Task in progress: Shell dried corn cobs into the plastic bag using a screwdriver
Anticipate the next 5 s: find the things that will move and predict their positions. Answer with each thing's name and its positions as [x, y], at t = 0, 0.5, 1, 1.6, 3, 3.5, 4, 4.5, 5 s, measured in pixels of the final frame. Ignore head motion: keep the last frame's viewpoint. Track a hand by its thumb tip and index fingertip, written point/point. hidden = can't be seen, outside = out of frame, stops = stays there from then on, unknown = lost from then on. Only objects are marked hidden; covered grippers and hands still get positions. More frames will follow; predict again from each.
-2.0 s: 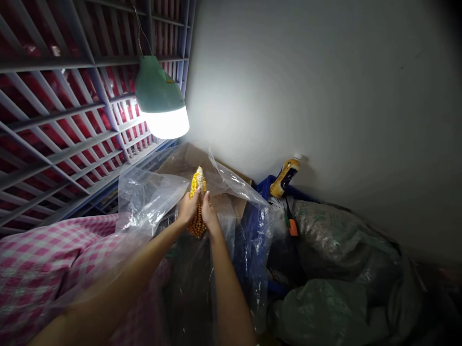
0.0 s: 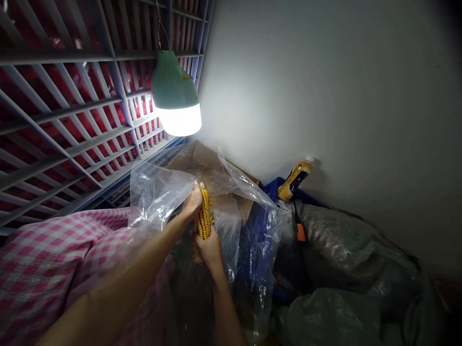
dried yellow corn cob: [203, 219] [208, 215] [212, 219] [215, 224] [232, 218] [235, 221] [227, 223] [217, 215] [218, 222]
right hand: [193, 232]/[199, 226] [198, 217]/[204, 215] [231, 206]/[230, 204] [236, 198]/[236, 198] [261, 204]/[260, 205] [264, 210]/[263, 213] [253, 208]/[253, 208] [241, 202]/[241, 202] [238, 208]/[238, 208]

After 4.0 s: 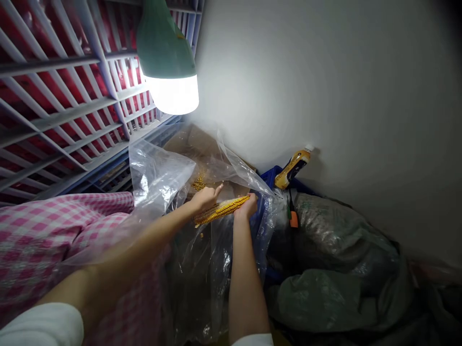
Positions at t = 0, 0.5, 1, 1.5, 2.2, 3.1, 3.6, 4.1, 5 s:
dried yellow corn cob: [224, 210] [213, 202] [214, 208] [212, 216] [213, 215] [206, 221] [223, 221] [222, 207] [225, 203]
left hand: [225, 188]/[216, 201] [227, 190]/[220, 201] [224, 192]/[216, 205] [210, 171]/[211, 183] [220, 179]/[218, 197] [216, 181]/[219, 203] [231, 204]/[229, 229] [225, 191]/[226, 210] [230, 200]/[220, 208]
right hand: [250, 195]/[250, 195] [238, 189]/[238, 189] [235, 195]/[235, 195] [237, 196]/[237, 197] [240, 192]/[239, 192] [232, 198]/[231, 198] [252, 192]/[249, 193] [234, 193]/[235, 194] [237, 190]/[238, 193]

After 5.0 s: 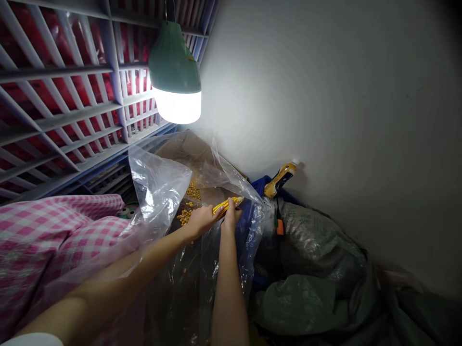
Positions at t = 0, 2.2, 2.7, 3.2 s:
dried yellow corn cob: [217, 210] [197, 234] [196, 236] [199, 240]
left hand: [223, 207]/[212, 215] [205, 183]/[214, 205] [206, 178]/[211, 196] [215, 182]/[214, 198]
right hand: [230, 198]/[230, 201] [190, 232]/[195, 227] [196, 231]/[191, 233] [203, 230]/[196, 232]

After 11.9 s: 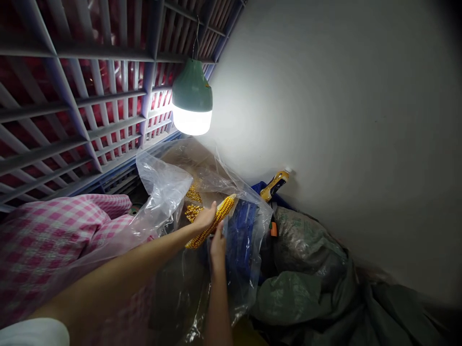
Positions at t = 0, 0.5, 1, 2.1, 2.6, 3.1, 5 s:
dried yellow corn cob: [214, 220] [221, 218] [216, 226] [232, 223] [229, 223] stops
right hand: [226, 221]/[215, 225] [231, 207]/[234, 208] [233, 207]/[237, 208] [251, 210]/[253, 214] [256, 211]/[256, 213] [257, 211]/[258, 214] [254, 214]/[254, 216]

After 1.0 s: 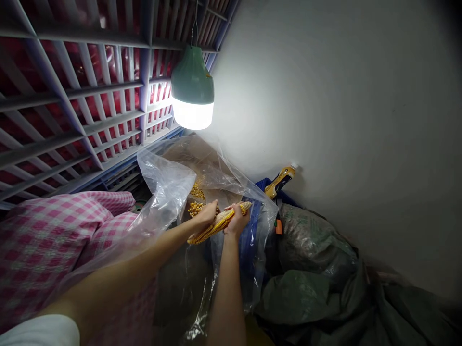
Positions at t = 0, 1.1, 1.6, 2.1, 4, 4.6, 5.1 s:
dried yellow corn cob: [219, 223] [235, 220] [233, 220] [234, 221] [231, 221] [232, 222] [237, 223]
right hand: [236, 204]/[240, 205] [255, 207]/[257, 210] [260, 208]/[260, 210] [261, 208]/[262, 211] [258, 211]/[258, 213] [254, 214]/[255, 216] [265, 210]/[257, 209]

